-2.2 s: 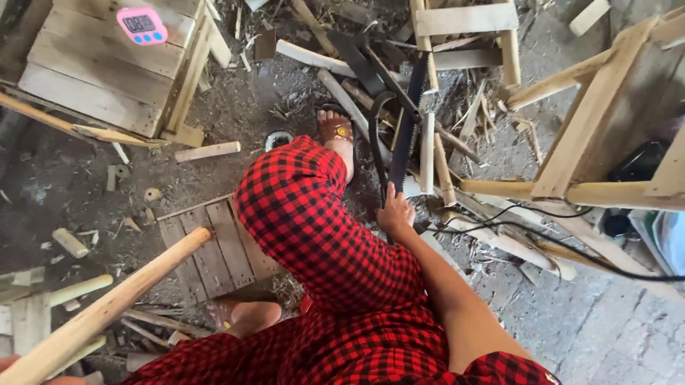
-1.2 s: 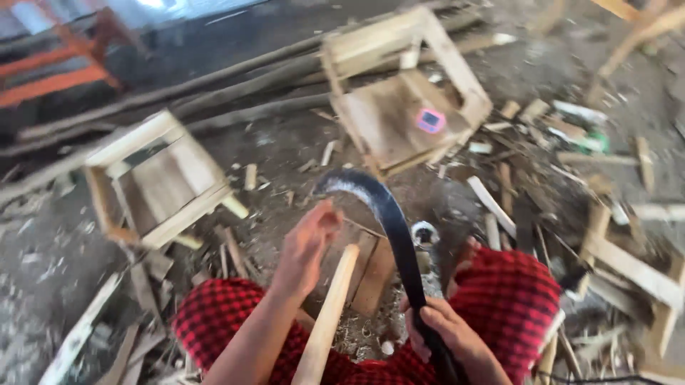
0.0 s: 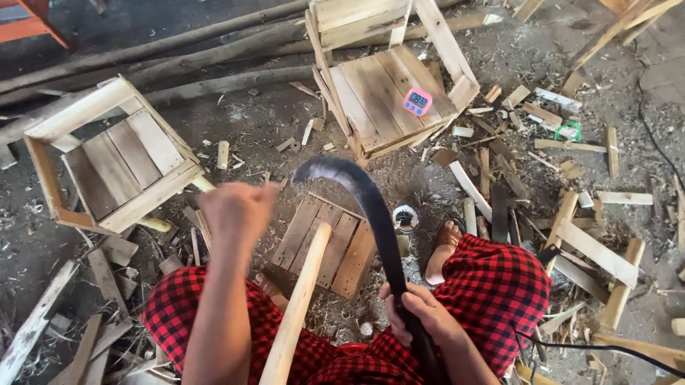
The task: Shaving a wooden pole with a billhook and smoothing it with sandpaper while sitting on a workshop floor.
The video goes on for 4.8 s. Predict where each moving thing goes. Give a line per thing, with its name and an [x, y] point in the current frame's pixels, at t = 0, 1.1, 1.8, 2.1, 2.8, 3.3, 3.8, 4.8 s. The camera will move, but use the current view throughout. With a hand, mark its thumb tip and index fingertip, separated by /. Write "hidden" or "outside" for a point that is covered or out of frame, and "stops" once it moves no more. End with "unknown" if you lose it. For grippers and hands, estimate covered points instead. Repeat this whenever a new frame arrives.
pale peeled wooden pole: [291, 323] [291, 323] [291, 323] [291, 323] [291, 303] [284, 179] [247, 204] [249, 202]
black curved billhook: [394, 273] [381, 273] [390, 271] [380, 275] [393, 281] [343, 256] [318, 265] [348, 246]
left hand: [273, 185]/[266, 199] [346, 213]/[344, 222] [334, 216]/[334, 224] [335, 208]/[340, 206] [262, 343]/[262, 320] [250, 180]/[228, 162] [212, 196]/[206, 173] [218, 221]/[198, 165]
right hand: [404, 294]/[381, 294] [389, 288]/[370, 288] [398, 288]/[377, 287] [388, 290]/[369, 292] [397, 302]/[381, 289] [353, 272]/[352, 262] [331, 283]/[326, 263] [355, 261]/[353, 258]

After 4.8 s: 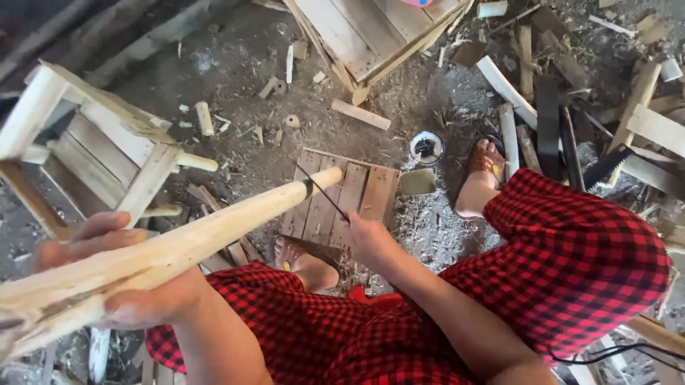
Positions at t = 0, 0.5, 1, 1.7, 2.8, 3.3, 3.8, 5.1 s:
pale peeled wooden pole: [171, 250] [167, 241] [166, 237] [195, 237] [152, 249] [162, 254] [153, 262] [175, 233]
black curved billhook: [345, 217] [348, 215] [351, 209] [299, 291] [302, 278] [331, 232] [344, 216] [321, 260]
left hand: [113, 324]/[38, 257] [72, 324]/[25, 252] [84, 304]/[42, 242] [103, 318]/[40, 248] [86, 297]/[17, 233] [121, 301]/[20, 272] [120, 298]/[112, 253] [141, 293]/[68, 198]
right hand: [356, 234]/[353, 229] [347, 233]/[345, 221] [357, 231]/[357, 220] [331, 296]/[316, 269] [330, 292]/[326, 270] [344, 244]/[342, 230] [348, 238]/[339, 221] [336, 278]/[324, 259]

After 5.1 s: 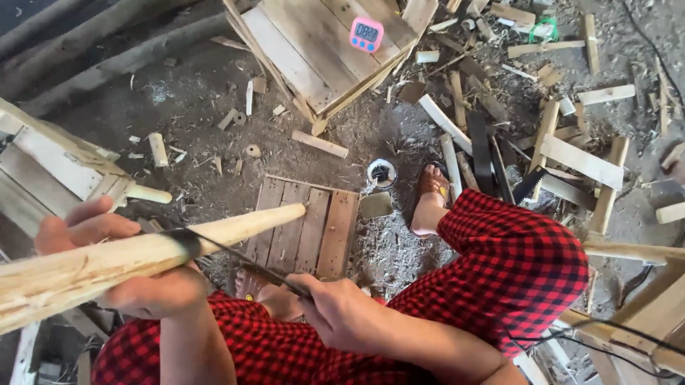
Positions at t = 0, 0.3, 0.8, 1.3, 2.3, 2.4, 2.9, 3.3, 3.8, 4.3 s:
pale peeled wooden pole: [144, 257] [147, 257] [150, 259] [145, 261] [143, 252] [143, 247] [140, 231] [146, 228] [134, 239] [136, 253]
black curved billhook: [287, 284] [310, 248] [312, 246] [304, 250] [299, 264] [312, 244] [308, 241] [297, 261] [285, 258] [279, 252]
left hand: [109, 312]/[41, 220] [129, 303]/[79, 211] [149, 293]/[103, 210] [146, 289]/[99, 192] [164, 262]/[111, 201] [163, 258]/[97, 207] [193, 218]/[154, 194] [212, 224]/[177, 207] [193, 227]/[172, 213] [209, 229]/[184, 224]
right hand: [302, 301]/[290, 283] [314, 263]/[308, 257] [314, 260]/[309, 255] [308, 263]/[304, 260] [302, 277]/[296, 271] [309, 259]/[309, 258] [307, 257]/[304, 255] [295, 276]/[287, 268] [283, 271]/[278, 270] [282, 269]/[275, 271]

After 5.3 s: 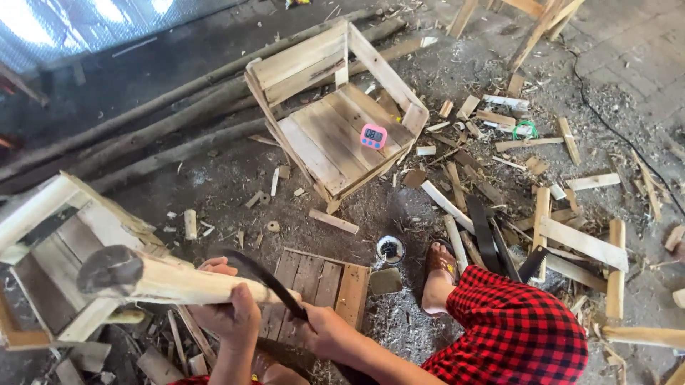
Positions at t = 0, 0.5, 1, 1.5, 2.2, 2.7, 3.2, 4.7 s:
pale peeled wooden pole: [193, 286] [196, 285] [195, 277] [194, 288] [168, 272] [149, 287] [151, 281] [166, 291]
black curved billhook: [298, 310] [300, 313] [300, 313] [299, 310] [307, 296] [307, 312] [310, 310] [312, 309]
left hand: [235, 284]/[214, 267] [244, 284]/[215, 265] [236, 284]/[217, 265] [229, 295]/[202, 265] [217, 271]/[201, 250] [208, 291]/[179, 272] [200, 276]/[190, 272] [180, 279]/[168, 273]
right hand: [304, 327]/[296, 331] [304, 327]/[300, 333] [302, 328]/[296, 332] [297, 323]/[292, 326] [308, 309]/[307, 315] [303, 327]/[303, 330] [303, 322]/[304, 326] [311, 317]/[310, 319]

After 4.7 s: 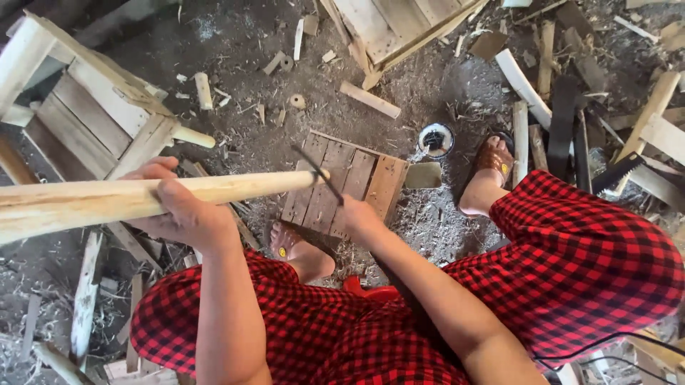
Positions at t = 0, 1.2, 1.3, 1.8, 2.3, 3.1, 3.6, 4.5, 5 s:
pale peeled wooden pole: [144, 199] [176, 209] [178, 208] [171, 191] [172, 195] [191, 192] [153, 200] [147, 221] [155, 232]
black curved billhook: [340, 200] [371, 176] [372, 178] [390, 188] [375, 196] [346, 200] [347, 205] [344, 198] [347, 204]
left hand: [161, 183]/[141, 175] [99, 251]/[108, 215] [109, 255]/[104, 209] [126, 207]/[107, 171] [209, 189]/[184, 159] [186, 199]/[191, 182] [168, 210]/[130, 165] [181, 216]/[176, 191] [212, 219]/[208, 196]
right hand: [339, 209]/[337, 208] [368, 182]/[363, 187] [370, 186]/[366, 190] [388, 194]/[386, 191] [373, 204]/[368, 196] [350, 212]/[345, 208] [349, 215]/[343, 210] [343, 218]/[342, 208] [343, 219]/[341, 209]

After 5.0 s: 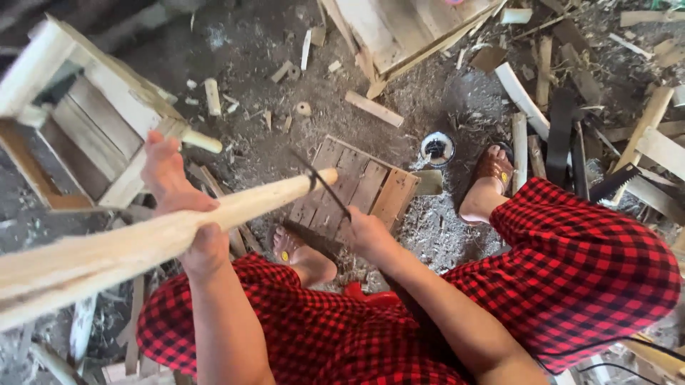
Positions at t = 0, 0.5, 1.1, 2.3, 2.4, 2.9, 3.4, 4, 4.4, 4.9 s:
pale peeled wooden pole: [166, 237] [180, 230] [177, 209] [168, 205] [172, 204] [178, 203] [175, 205] [170, 202] [163, 204] [172, 210]
black curved billhook: [348, 215] [346, 203] [348, 199] [306, 215] [308, 213] [319, 207] [318, 209] [308, 208] [315, 204] [324, 208]
left hand: [221, 226]/[216, 204] [215, 233]/[230, 200] [223, 190]/[192, 180] [158, 195]/[112, 192] [152, 191]/[106, 192] [144, 196]/[126, 182] [135, 222]/[138, 185] [107, 208]/[84, 197] [122, 207]/[93, 199] [148, 205]/[119, 195]
right hand: [344, 230]/[342, 220] [348, 215]/[349, 212] [346, 209]/[347, 210] [310, 229]/[303, 205] [309, 224]/[312, 220] [315, 219]/[318, 214] [321, 228]/[320, 212] [313, 230]/[314, 211] [321, 215]/[321, 214] [324, 219]/[325, 220]

